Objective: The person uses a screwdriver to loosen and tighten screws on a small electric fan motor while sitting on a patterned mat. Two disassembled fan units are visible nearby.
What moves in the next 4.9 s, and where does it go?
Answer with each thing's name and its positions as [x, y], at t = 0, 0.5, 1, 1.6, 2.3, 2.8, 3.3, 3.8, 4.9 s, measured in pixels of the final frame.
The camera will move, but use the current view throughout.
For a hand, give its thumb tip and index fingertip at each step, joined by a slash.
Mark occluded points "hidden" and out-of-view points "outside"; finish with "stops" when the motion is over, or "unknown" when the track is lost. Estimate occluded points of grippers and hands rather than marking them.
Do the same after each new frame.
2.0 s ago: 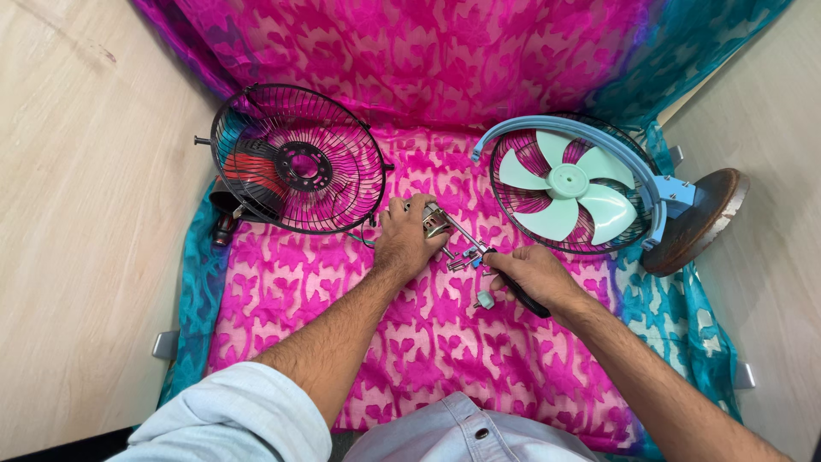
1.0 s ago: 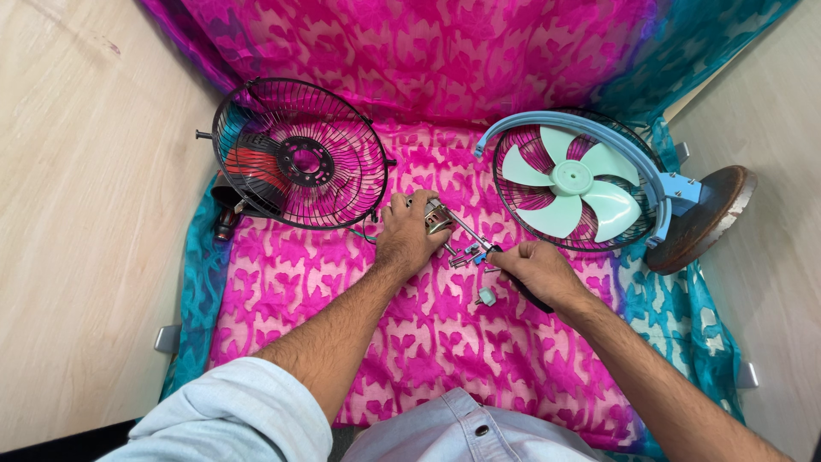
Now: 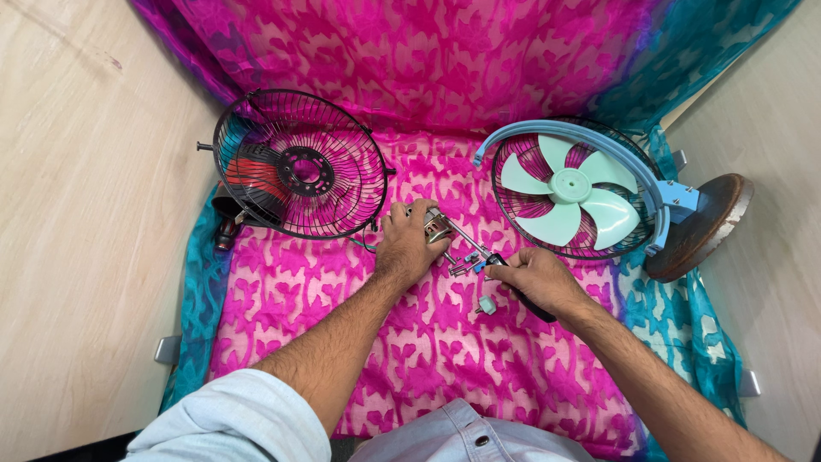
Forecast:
black-handled screwdriver: [495, 262] [493, 262] [490, 262] [509, 261] [463, 215] [462, 212] [461, 211] [459, 211] [508, 266]
right hand: [488, 271]/[506, 283] [493, 261]/[493, 285] [497, 258]/[498, 285] [491, 264]/[506, 285] [446, 221]/[445, 228] [445, 218]/[445, 222] [446, 218]/[445, 221] [444, 218]/[445, 227] [495, 274]/[502, 285]

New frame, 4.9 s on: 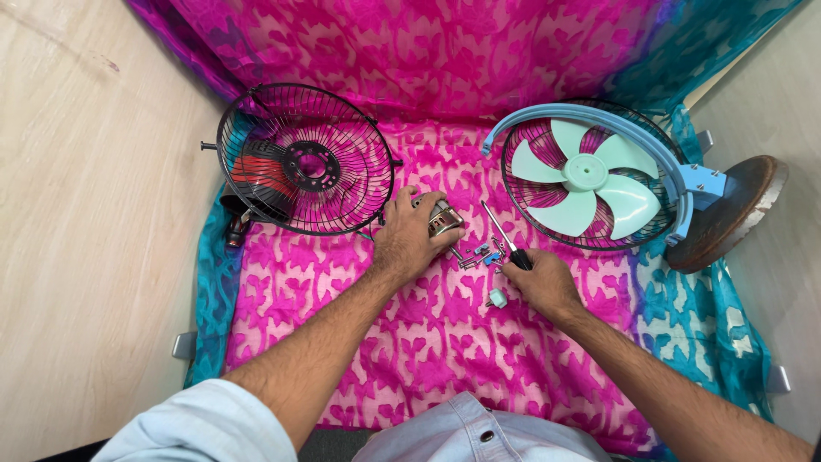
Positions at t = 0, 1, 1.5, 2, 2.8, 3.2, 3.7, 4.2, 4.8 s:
black-handled screwdriver: [521, 259] [549, 223] [527, 256] [535, 259] [485, 277] [481, 263] [479, 265] [479, 261] [483, 254]
left hand: [463, 238]/[439, 197] [501, 216]/[504, 213] [498, 264]/[496, 259] [452, 266]/[447, 271] [444, 238]/[407, 204] [453, 234]/[425, 201] stops
right hand: [507, 268]/[515, 280] [521, 232]/[521, 233] [508, 270]/[507, 268] [518, 267]/[526, 272] [486, 292]/[481, 282] [480, 274]/[475, 271] [484, 260]/[481, 279] [485, 253]/[463, 275] [480, 262]/[489, 272]

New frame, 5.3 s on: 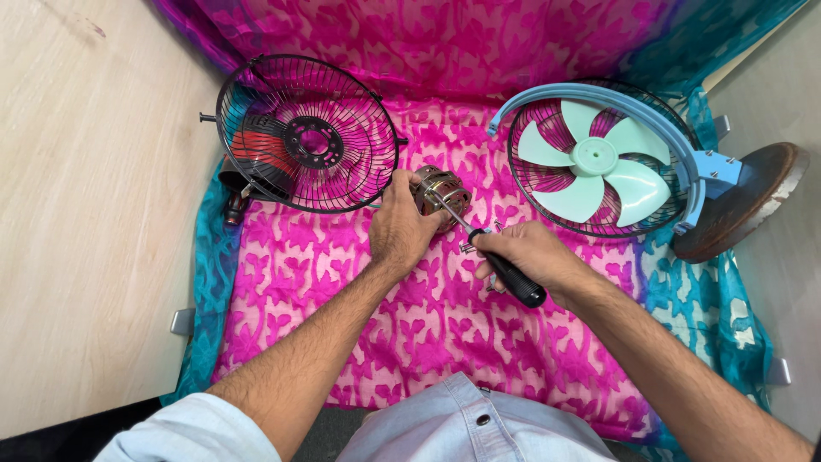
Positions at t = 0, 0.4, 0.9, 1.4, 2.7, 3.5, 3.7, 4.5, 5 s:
left hand: [449, 215]/[412, 177] [447, 213]/[414, 179] [446, 213]/[415, 178] [445, 214]/[418, 179] [445, 214]/[418, 181] [450, 211]/[424, 176] [450, 213]/[425, 175] stops
right hand: [477, 239]/[480, 265] [481, 227]/[471, 251] [464, 238]/[476, 255] [476, 234]/[480, 258] [480, 229]/[478, 253] [467, 247]/[495, 256] [482, 222]/[472, 252] [474, 228]/[472, 243] [467, 227]/[465, 254]

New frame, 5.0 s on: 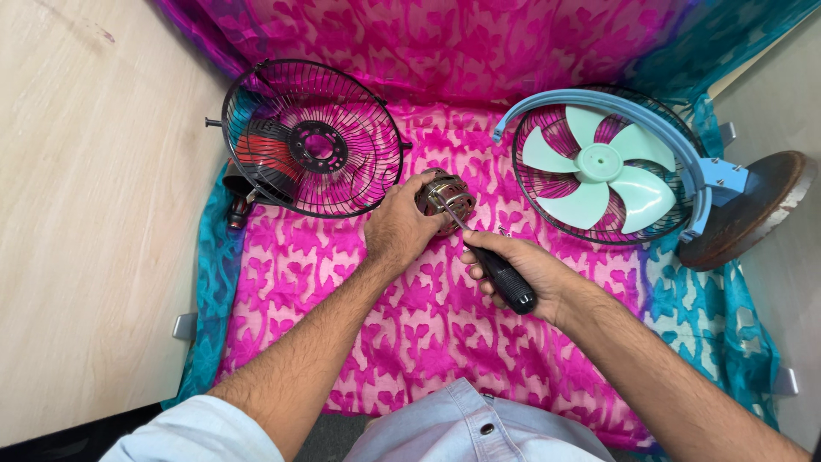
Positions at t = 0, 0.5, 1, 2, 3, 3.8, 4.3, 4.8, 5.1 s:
left hand: [452, 221]/[431, 176] [456, 219]/[430, 172] [449, 219]/[417, 179] [448, 218]/[417, 181] [451, 214]/[426, 173] [447, 215]/[411, 180] [450, 214]/[419, 178] stops
right hand: [470, 235]/[468, 261] [469, 239]/[470, 252] [473, 235]/[468, 258] [485, 241]/[480, 260] [481, 240]/[483, 257] [488, 237]/[484, 255] [489, 236]/[476, 256] [475, 241]/[480, 263] [484, 228]/[475, 252]

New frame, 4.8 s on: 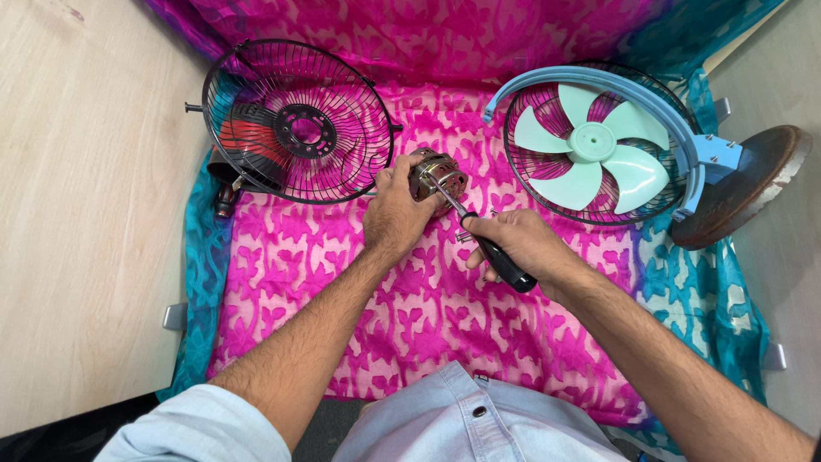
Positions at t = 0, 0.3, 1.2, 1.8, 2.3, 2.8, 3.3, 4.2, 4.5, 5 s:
right hand: [469, 223]/[474, 246] [477, 210]/[469, 235] [478, 210]/[469, 244] [473, 220]/[480, 248] [470, 225]/[480, 253] [469, 231]/[480, 252] [475, 219]/[475, 244] [476, 212]/[472, 243] [467, 222]/[474, 245] [473, 217]/[471, 243]

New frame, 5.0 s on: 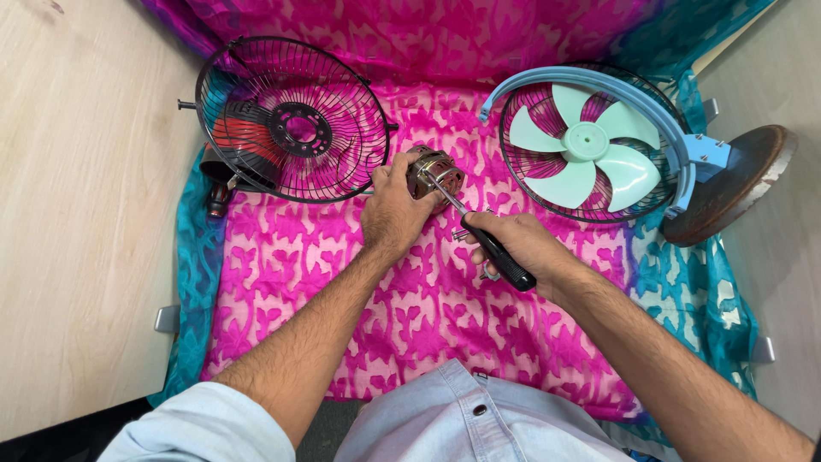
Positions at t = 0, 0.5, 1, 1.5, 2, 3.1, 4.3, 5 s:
black-handled screwdriver: [472, 222] [474, 224] [471, 221] [483, 220] [487, 224] [459, 269] [469, 272] [471, 273]
small metal fan motor: [434, 176] [433, 174] [433, 173] [433, 181] [425, 182] [431, 190] [433, 196] [435, 199]
left hand: [442, 196]/[411, 158] [442, 195]/[408, 155] [441, 197]/[412, 156] [443, 207]/[408, 154] [421, 205]/[399, 178] [404, 192]/[398, 202] [410, 193]/[402, 212] [412, 193]/[403, 213]
right hand: [472, 219]/[470, 245] [478, 214]/[473, 242] [474, 219]/[472, 247] [486, 221]/[495, 246] [488, 237]/[510, 242] [457, 271]/[454, 292] [461, 277]/[472, 296] [460, 280]/[473, 295]

